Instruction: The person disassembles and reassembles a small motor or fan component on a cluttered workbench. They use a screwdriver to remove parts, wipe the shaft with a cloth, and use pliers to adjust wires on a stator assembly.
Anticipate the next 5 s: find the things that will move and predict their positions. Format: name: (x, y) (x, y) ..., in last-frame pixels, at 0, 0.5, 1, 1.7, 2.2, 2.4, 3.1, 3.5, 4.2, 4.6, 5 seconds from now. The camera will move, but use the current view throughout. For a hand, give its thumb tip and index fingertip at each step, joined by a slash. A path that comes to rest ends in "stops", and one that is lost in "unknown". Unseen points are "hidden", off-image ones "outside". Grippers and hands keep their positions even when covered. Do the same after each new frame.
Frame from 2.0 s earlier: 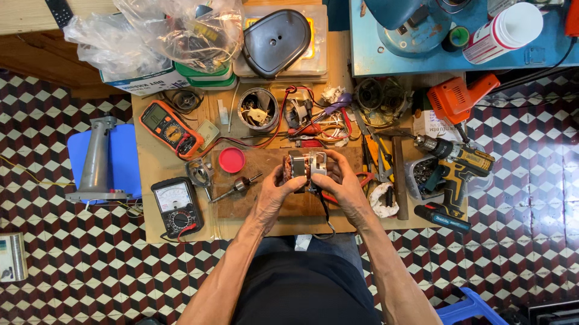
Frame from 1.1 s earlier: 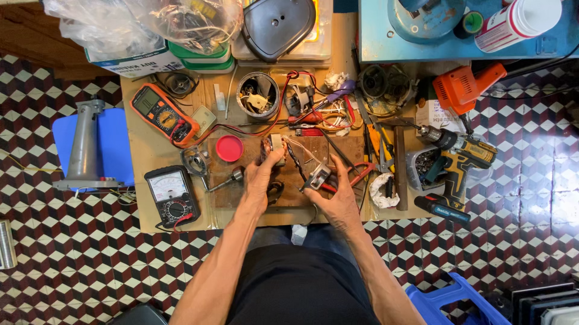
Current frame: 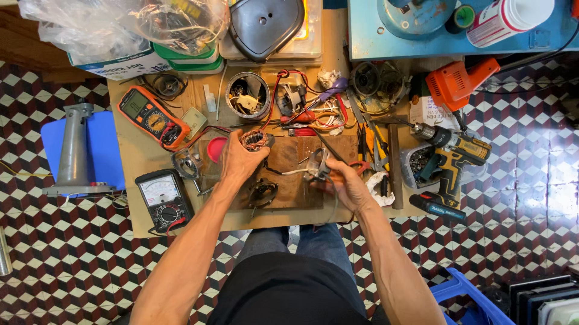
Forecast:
copper-wound stator with cable: (254, 140) (245, 134) (248, 133) (257, 145) (256, 144) (273, 149) (279, 167) (285, 159) (302, 138) stops
round silver motor end cover: (318, 163) (305, 162) (311, 153) (447, 151) (549, 191) outside (348, 144) (304, 140) (321, 73) (341, 45) (344, 49)
slim metal file: (329, 147) (329, 147) (329, 147) (329, 147) (329, 147) (329, 147) (329, 147) (329, 147) (334, 138) (384, 142) (388, 59)
left hand: (267, 149)/(238, 130) (260, 139)/(228, 126) (262, 139)/(231, 128) (269, 151)/(242, 139) (271, 151)/(245, 137) (269, 154)/(259, 146) (275, 153)/(256, 133) (290, 119)/(312, 122) (299, 55)/(325, 56) (321, 21)/(342, 28) (332, 22)/(350, 36)
right hand: (330, 160)/(317, 161) (322, 148)/(302, 146) (326, 142)/(318, 135) (474, 147)/(481, 129) unknown

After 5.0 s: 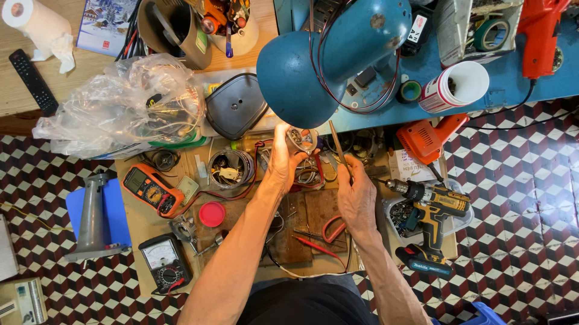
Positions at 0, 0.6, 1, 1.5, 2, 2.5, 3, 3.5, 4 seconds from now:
round silver motor end cover: (301, 138) (284, 139) (282, 150) (285, 155) (292, 163) (296, 171) (295, 173) (304, 175) (306, 167)
slim metal file: (338, 146) (340, 139) (332, 150) (333, 152) (334, 150) (329, 152) (329, 152) (337, 150) (351, 136)
left hand: (286, 121)/(307, 124) (265, 125)/(288, 125) (272, 142)/(290, 135) (275, 148)/(295, 140) (261, 157)/(279, 142) (267, 164)/(286, 150) (269, 165)/(286, 150) (283, 170)/(295, 159) (285, 171)/(291, 161)
right hand: (343, 166)/(346, 159) (346, 161)/(342, 157) (337, 171)/(335, 164) (339, 173)/(333, 168) (334, 171)/(328, 169) (320, 172)/(318, 172) (318, 174)/(317, 173) (326, 173)/(325, 172) (342, 158)/(339, 158)

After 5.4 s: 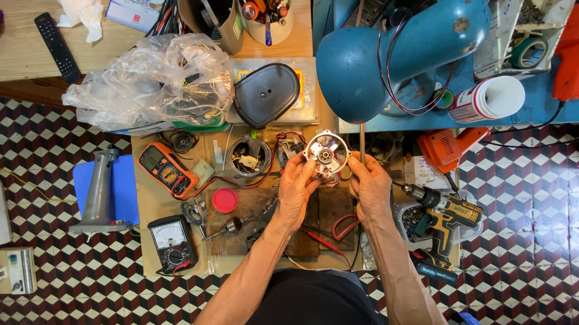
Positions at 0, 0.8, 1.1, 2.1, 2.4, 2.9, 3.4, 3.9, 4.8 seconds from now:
round silver motor end cover: (327, 153) (328, 155) (327, 157) (327, 158) (327, 158) (332, 146) (328, 133) (327, 136) (337, 132)
slim metal file: (363, 144) (363, 143) (362, 143) (363, 142) (363, 143) (365, 144) (353, 139) (351, 139) (347, 133)
left hand: (309, 161)/(310, 152) (300, 158)/(310, 155) (300, 159)/(309, 159) (299, 161)/(310, 159) (300, 161)/(310, 160) (326, 142)/(315, 125) (317, 112)/(333, 117) (313, 110)/(331, 121) (341, 149)/(338, 115)
right hand: (352, 158)/(350, 155) (354, 159)/(351, 156) (353, 159)/(350, 155) (353, 158)/(350, 154) (353, 158)/(350, 154) (352, 159)/(352, 160) (352, 151)/(343, 155) (354, 148)/(354, 136) (351, 149)/(351, 142)

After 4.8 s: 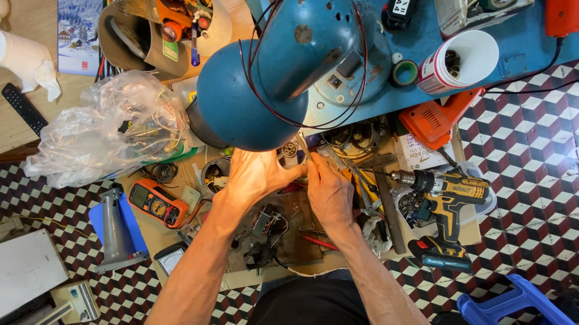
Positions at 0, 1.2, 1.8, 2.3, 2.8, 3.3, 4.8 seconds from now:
round silver motor end cover: (290, 151) (343, 176) (293, 170) (289, 149) (291, 154) (283, 156) hidden
slim metal file: (305, 147) (392, 247) (325, 154) (308, 145) (307, 152) (304, 149) (298, 145)
left hand: (298, 169)/(287, 131) (333, 166)/(327, 162) (284, 157)/(284, 142) (296, 139)/(279, 117) (296, 137)/(295, 130) (293, 127)/(291, 124) (271, 126)/(265, 120)
right hand: (312, 164)/(313, 155) (382, 265)/(378, 258) (324, 174)/(316, 187) (313, 152)/(303, 156) (312, 163)/(315, 156) (310, 161)/(313, 154) (305, 157)/(303, 158)

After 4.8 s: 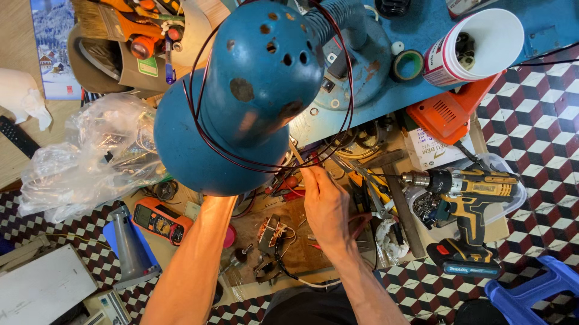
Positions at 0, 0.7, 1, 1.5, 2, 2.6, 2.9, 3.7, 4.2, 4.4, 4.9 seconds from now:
left hand: (265, 134)/(260, 128) (262, 133)/(255, 124) (258, 134)/(251, 125) (256, 130)/(249, 120) (256, 129)/(248, 119) (256, 128)/(246, 117) (254, 128)/(244, 116) (255, 129)/(244, 115) (255, 128)/(242, 114) stops
right hand: (305, 167)/(305, 167) (304, 169)/(306, 164) (308, 170)/(309, 166) (311, 166)/(312, 163) (313, 165)/(313, 164) (310, 162)/(308, 155) (312, 164)/(311, 160) (306, 163)/(308, 163) (307, 167)/(305, 161) (306, 166)/(306, 162) (316, 164)/(312, 155)

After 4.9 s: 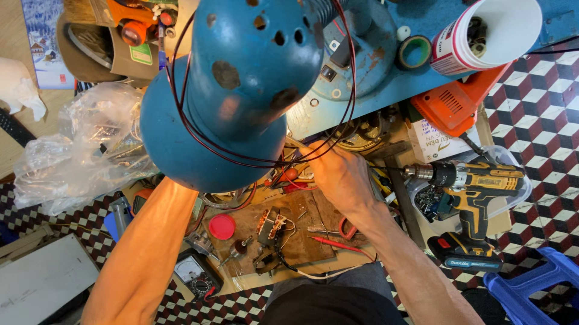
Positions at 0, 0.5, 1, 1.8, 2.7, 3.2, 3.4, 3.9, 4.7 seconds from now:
round silver motor end cover: hidden hidden (282, 176) (289, 153) stops
slim metal file: (295, 144) (295, 144) (359, 164) (318, 141) (310, 148) (305, 145) (305, 147) (301, 143) (301, 144)
left hand: (248, 115)/(234, 99) (255, 114)/(240, 96) (294, 172)/(280, 141) (288, 133)/(280, 121) (288, 127)/(282, 116) (286, 120)/(281, 111) (282, 118)/(277, 110) (274, 115)/(270, 109) (274, 118)/(271, 114)
right hand: (312, 154)/(309, 145) (309, 152)/(308, 147) (375, 189)/(377, 186) (330, 167)/(333, 156) (325, 167)/(328, 156) (314, 162)/(316, 155) (315, 162)/(317, 157) (309, 156)/(311, 154) (308, 155)/(310, 153)

